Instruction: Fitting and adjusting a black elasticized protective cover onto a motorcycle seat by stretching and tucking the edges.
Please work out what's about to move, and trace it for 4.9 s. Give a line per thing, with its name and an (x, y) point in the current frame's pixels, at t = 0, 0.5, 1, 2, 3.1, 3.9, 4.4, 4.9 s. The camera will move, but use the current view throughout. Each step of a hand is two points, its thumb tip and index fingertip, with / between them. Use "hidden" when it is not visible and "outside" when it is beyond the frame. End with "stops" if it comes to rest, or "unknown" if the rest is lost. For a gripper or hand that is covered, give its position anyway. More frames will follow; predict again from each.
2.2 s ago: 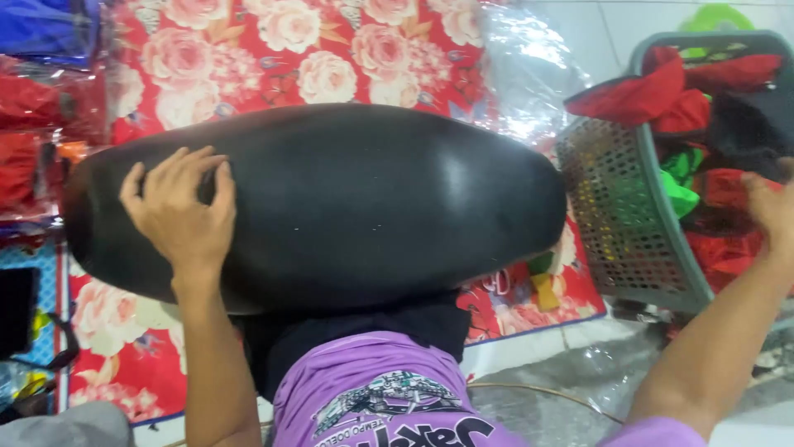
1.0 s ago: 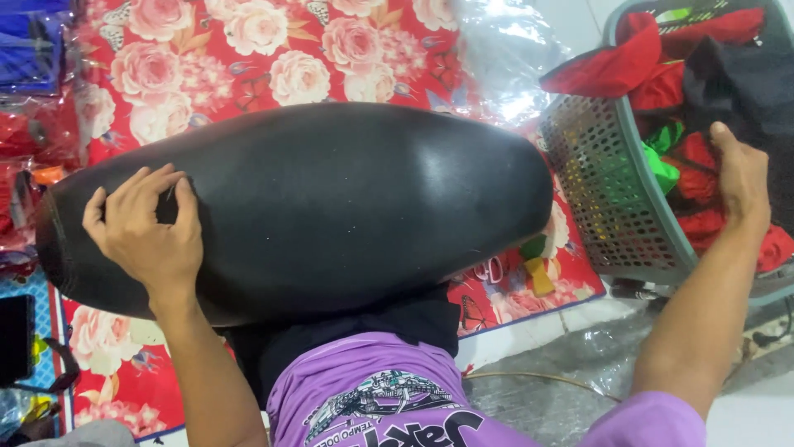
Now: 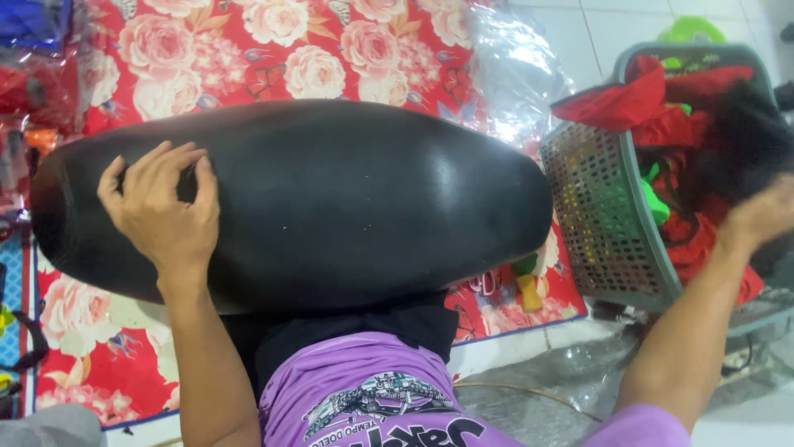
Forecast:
black elasticized seat cover: (751, 143) (648, 152) (433, 171) (221, 172) (301, 165) (294, 178) (280, 214) (284, 218)
left hand: (198, 158)/(199, 154) (191, 160)/(192, 155) (325, 250)/(305, 191) outside (235, 213)/(218, 175) (332, 259)/(322, 243) (305, 256)/(306, 255) (347, 292)/(349, 273)

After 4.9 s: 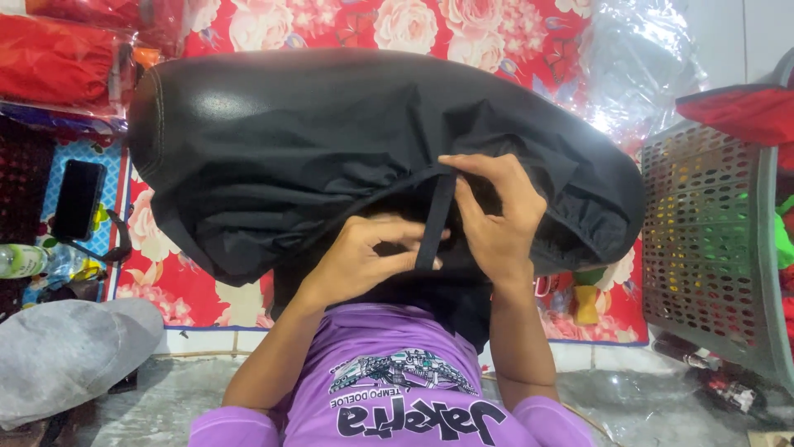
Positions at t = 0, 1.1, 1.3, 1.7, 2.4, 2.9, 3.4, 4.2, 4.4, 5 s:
black elasticized seat cover: (385, 168) (404, 175) (406, 179) (407, 181) (407, 177) (410, 178) (410, 183) (408, 185) (408, 184) (409, 193)
left hand: (430, 257)/(436, 238) (417, 192)/(413, 193) (387, 169)/(381, 215) (394, 172)/(378, 213) (381, 203)/(392, 210) (393, 194)/(407, 205) (369, 180)/(380, 198) (366, 194)/(361, 208) (385, 208)/(385, 201) (359, 180)/(350, 216)
right hand: (457, 169)/(454, 161) (426, 198)/(430, 182) (439, 193)/(434, 196) (436, 189)/(429, 193) (459, 190)/(449, 208) (436, 205)/(433, 210) (478, 202)/(460, 219) (511, 201)/(498, 204) (486, 202)/(471, 196) (483, 196)/(477, 222)

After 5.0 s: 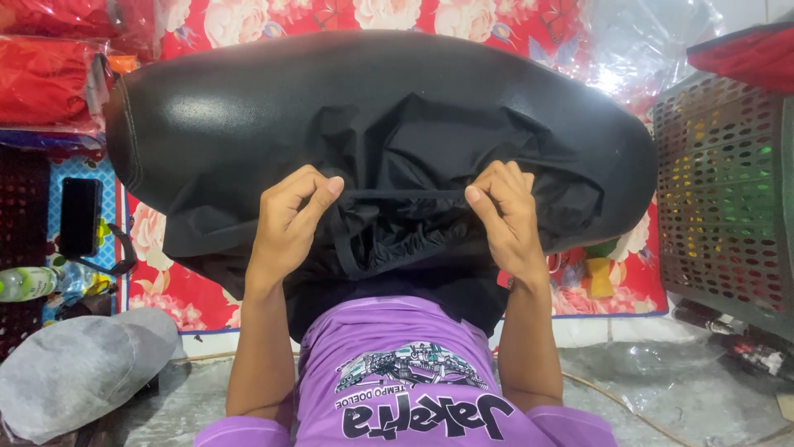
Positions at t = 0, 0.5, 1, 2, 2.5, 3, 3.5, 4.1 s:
black elasticized seat cover: (391, 184) (391, 184) (399, 186) (403, 183) (406, 185) (409, 189) (396, 193) (392, 196)
left hand: (337, 175)/(333, 213) (356, 195)/(358, 208) (365, 203)/(373, 203) (341, 211)/(346, 226) (408, 229)/(402, 217) (393, 208)/(406, 208) (393, 200)/(390, 224) (358, 198)/(349, 224)
right hand: (469, 180)/(466, 208) (464, 192)/(457, 201) (462, 193)/(455, 193) (494, 186)/(478, 202) (483, 199)/(471, 210) (465, 202)/(451, 217) (480, 204)/(475, 216) (525, 202)/(524, 215)

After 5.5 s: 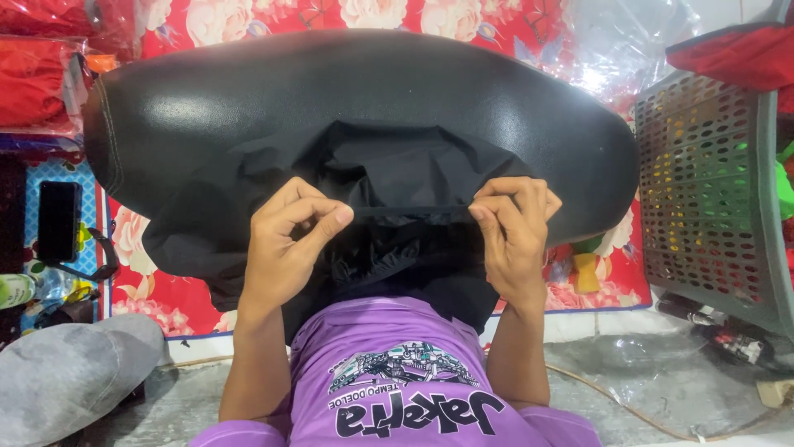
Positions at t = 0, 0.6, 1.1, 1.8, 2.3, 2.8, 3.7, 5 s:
black elasticized seat cover: (372, 205) (372, 202) (369, 194) (366, 215) (363, 218) (364, 228) (343, 212) (395, 232)
left hand: (350, 212)/(353, 214) (382, 229)/(381, 255) (408, 221)/(408, 235) (328, 197)/(326, 221) (322, 206)/(320, 222) (355, 209)/(357, 217) (347, 211)/(366, 222) (369, 238)/(361, 244)
right hand: (469, 199)/(467, 218) (473, 208)/(463, 228) (456, 218)/(447, 240) (504, 200)/(501, 217) (507, 200)/(505, 211) (460, 207)/(455, 215) (461, 212)/(459, 216) (697, 189)/(701, 196)

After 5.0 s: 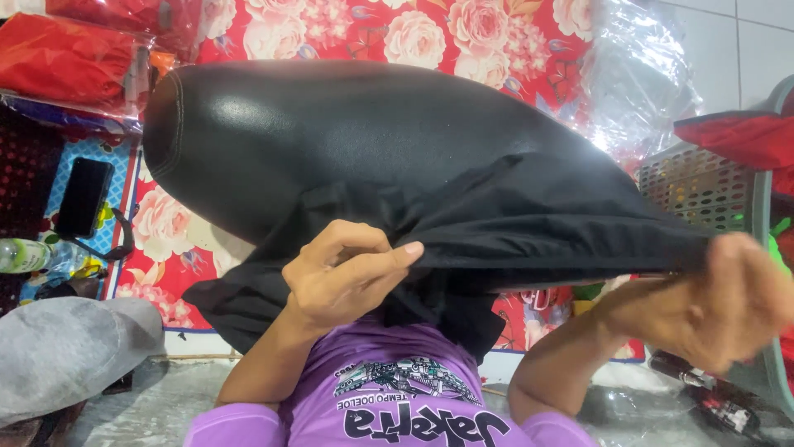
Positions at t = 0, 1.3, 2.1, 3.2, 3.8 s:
black elasticized seat cover: (434, 242) (383, 260) (389, 266) (530, 258) (474, 231)
left hand: (409, 245)/(406, 248) (375, 207)/(379, 204) (387, 221)/(395, 212) outside/(374, 445) (432, 258)/(437, 244)
right hand: (705, 235)/(711, 240) (478, 226)/(476, 226) (490, 223)/(489, 214) (620, 213)/(620, 205) (442, 259)/(448, 259)

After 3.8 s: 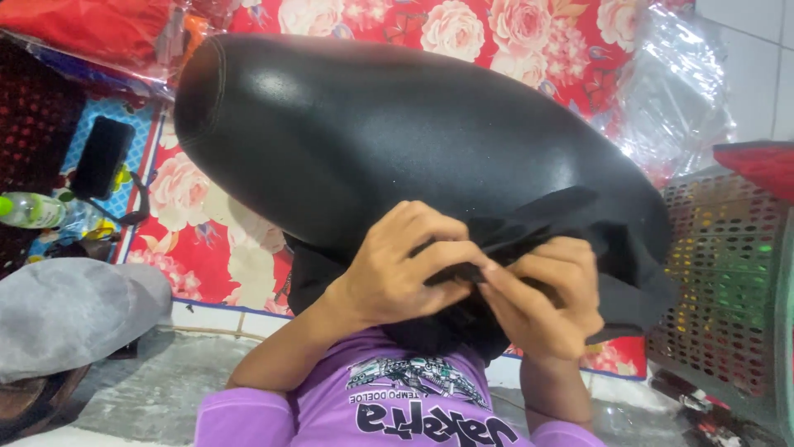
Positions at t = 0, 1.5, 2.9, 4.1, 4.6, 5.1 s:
black elasticized seat cover: (521, 242) (461, 233) (461, 245) (443, 247) (462, 233) (479, 234)
left hand: (472, 264)/(486, 252) (356, 170)/(353, 182) (377, 198)/(379, 223) (380, 189)/(376, 210) (358, 181)/(382, 191) (455, 224)/(458, 227)
right hand: (480, 265)/(489, 268) (523, 219)/(516, 224) (515, 224)/(498, 249) (497, 219)/(486, 242) (511, 225)/(515, 235) (499, 229)/(498, 246)

